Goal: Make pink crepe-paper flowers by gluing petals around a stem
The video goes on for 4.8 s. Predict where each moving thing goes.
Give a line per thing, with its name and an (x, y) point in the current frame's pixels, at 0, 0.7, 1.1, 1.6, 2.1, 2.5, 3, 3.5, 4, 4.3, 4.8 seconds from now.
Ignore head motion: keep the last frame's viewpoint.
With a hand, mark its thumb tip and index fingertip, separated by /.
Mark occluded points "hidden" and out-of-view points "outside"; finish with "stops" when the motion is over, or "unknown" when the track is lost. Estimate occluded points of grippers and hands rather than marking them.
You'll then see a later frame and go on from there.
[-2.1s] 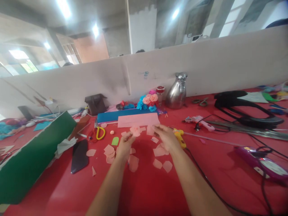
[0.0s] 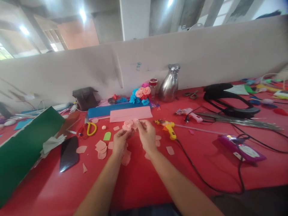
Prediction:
right hand: (137, 120)/(137, 123) (137, 121)/(136, 123) (135, 122)/(135, 123) (135, 127)/(134, 124) (131, 128)/(132, 123) (130, 128)/(128, 125) stops

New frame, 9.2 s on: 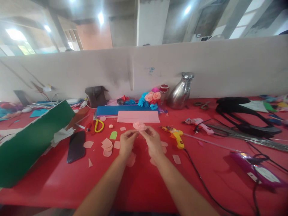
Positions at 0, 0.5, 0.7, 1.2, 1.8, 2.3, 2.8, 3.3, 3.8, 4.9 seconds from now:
pink crepe-paper flower on a stem: (140, 126) (138, 128) (137, 127) (137, 129) (136, 127) (139, 126) (136, 128) (138, 129) (133, 126) (137, 126)
left hand: (138, 132)/(139, 130) (137, 131)/(137, 130) (137, 131)/(138, 130) (138, 132)/(138, 129) (138, 132)/(138, 131) (138, 132)/(138, 131) (135, 131)/(136, 130) (137, 131)/(139, 132) (135, 129)/(135, 127) (132, 129)/(135, 128)
right hand: (140, 129)/(141, 128) (143, 132)/(141, 129) (144, 128)/(142, 128) (141, 129)/(140, 130) (145, 128)/(143, 129) (143, 131)/(143, 133) (143, 132)/(140, 132) (144, 129)/(142, 134) (170, 131)/(170, 131) (170, 137)/(171, 145)

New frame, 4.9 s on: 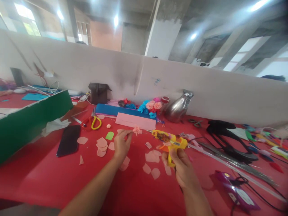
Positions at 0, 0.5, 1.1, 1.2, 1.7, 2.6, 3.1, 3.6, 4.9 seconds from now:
yellow hot glue gun: (173, 144) (157, 145) (155, 144) (155, 144) (156, 146) (154, 144) (171, 143) (150, 145) (148, 146)
right hand: (169, 147)/(168, 155) (156, 149)/(153, 151) (154, 149)/(151, 148) (154, 149)/(151, 150) (154, 151)/(152, 154) (152, 148)/(150, 148) (167, 146)/(165, 153) (150, 150)/(149, 145) (147, 151)/(147, 145)

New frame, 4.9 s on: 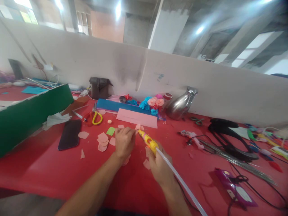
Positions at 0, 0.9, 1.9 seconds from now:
pink crepe-paper flower on a stem: (139, 128) (134, 125) (140, 128)
yellow hot glue gun: (150, 143) (170, 138) (179, 141)
left hand: (135, 132)/(137, 133) (135, 129)/(134, 127) (138, 132)/(137, 130)
right hand: (148, 147)/(149, 141) (170, 135)/(171, 138) (145, 133)/(144, 133)

